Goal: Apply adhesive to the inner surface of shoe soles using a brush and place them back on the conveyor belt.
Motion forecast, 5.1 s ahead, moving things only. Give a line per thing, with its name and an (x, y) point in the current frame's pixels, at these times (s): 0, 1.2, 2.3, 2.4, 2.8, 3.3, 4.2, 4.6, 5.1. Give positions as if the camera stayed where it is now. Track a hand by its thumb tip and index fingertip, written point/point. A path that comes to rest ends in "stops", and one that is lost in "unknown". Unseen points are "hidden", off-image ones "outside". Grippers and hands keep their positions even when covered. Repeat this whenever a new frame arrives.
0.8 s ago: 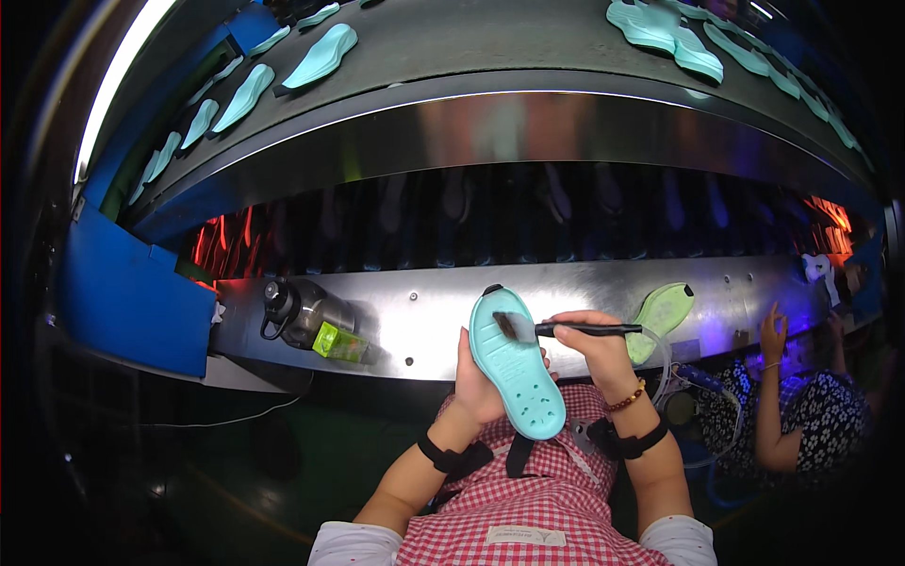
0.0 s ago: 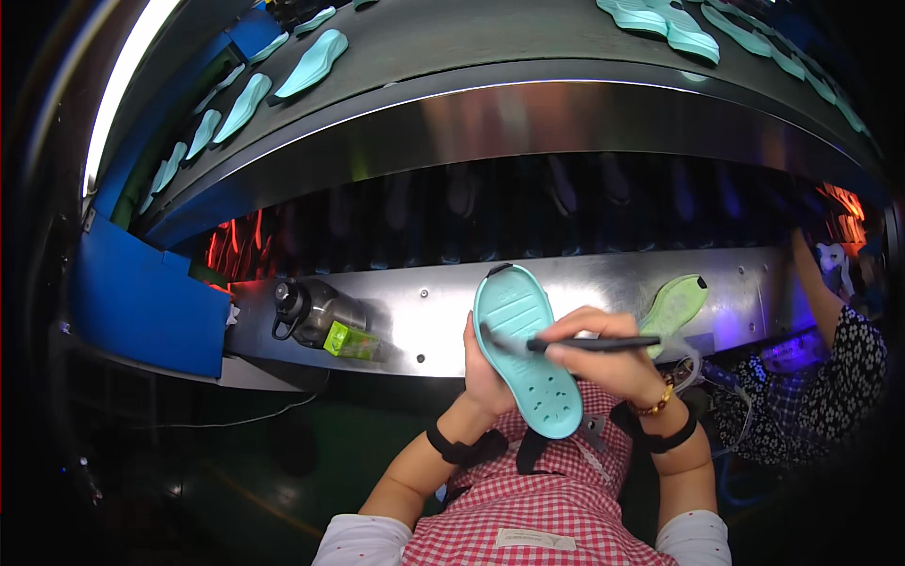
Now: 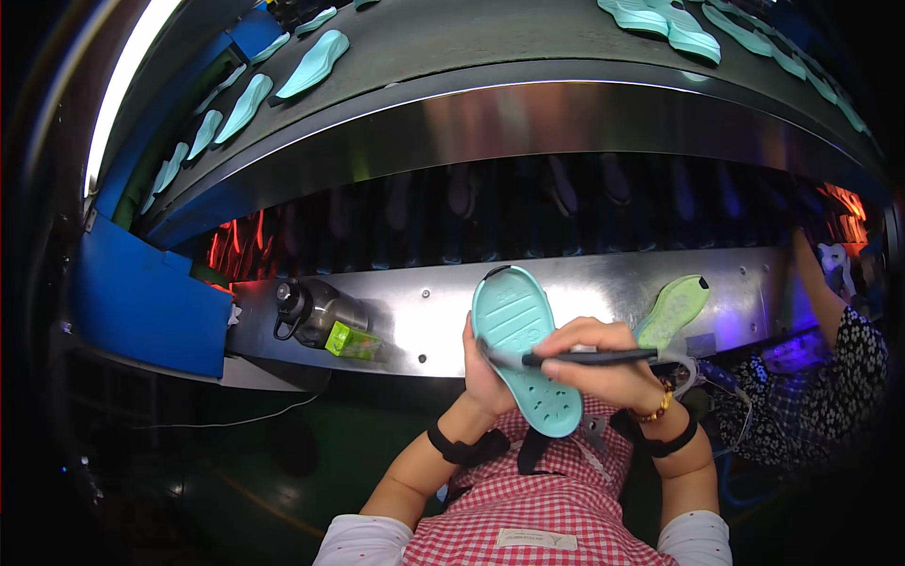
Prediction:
turquoise shoe sole: (525, 350) (489, 282) (538, 359) (534, 354) (518, 336) (489, 334) (510, 286) (508, 274) (512, 262)
black-handled glue brush: (568, 359) (580, 357) (624, 385) (618, 378) (598, 364) (590, 407) (586, 360) (582, 390) (590, 414)
left hand: (461, 316)/(531, 298) (430, 318)/(498, 277) (495, 346)/(525, 347) (479, 346)/(519, 346) (450, 306)/(524, 297) (417, 317)/(498, 296) (435, 321)/(509, 276) (451, 306)/(512, 269) (446, 283)/(511, 256)
right hand: (555, 376)/(546, 357) (590, 368)/(581, 348) (617, 399)/(606, 384) (612, 399)/(603, 383) (587, 378)/(580, 358) (576, 411)/(569, 393) (589, 372)/(578, 356) (577, 402)/(567, 383) (582, 424)/(571, 408)

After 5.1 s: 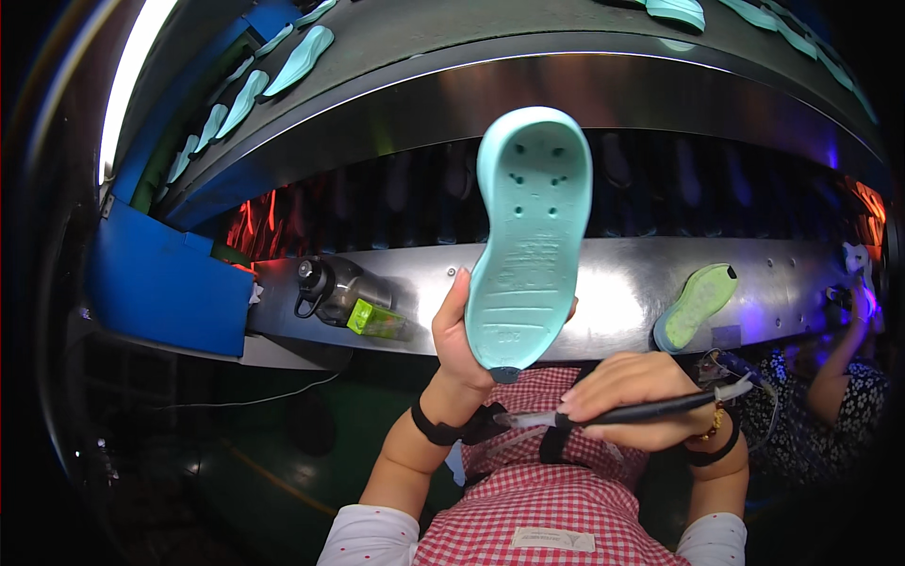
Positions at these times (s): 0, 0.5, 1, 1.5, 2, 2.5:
turquoise shoe sole: (529, 248) (590, 341) (577, 326) (558, 284) (359, 27) (356, 28)
black-handled glue brush: (605, 416) (624, 394) (638, 369) (625, 360) (674, 313) (682, 308)
left hand: (458, 269)/(528, 240) (557, 322)/(581, 323) (541, 311)/(566, 306) (523, 285)/(552, 274) (314, 65)/(371, 40) (580, 10)/outside
right hand: (595, 426)/(586, 409) (629, 401)/(604, 396) (630, 384)/(610, 361) (603, 355)/(599, 330) (683, 320)/(671, 302) (679, 313)/(677, 287)

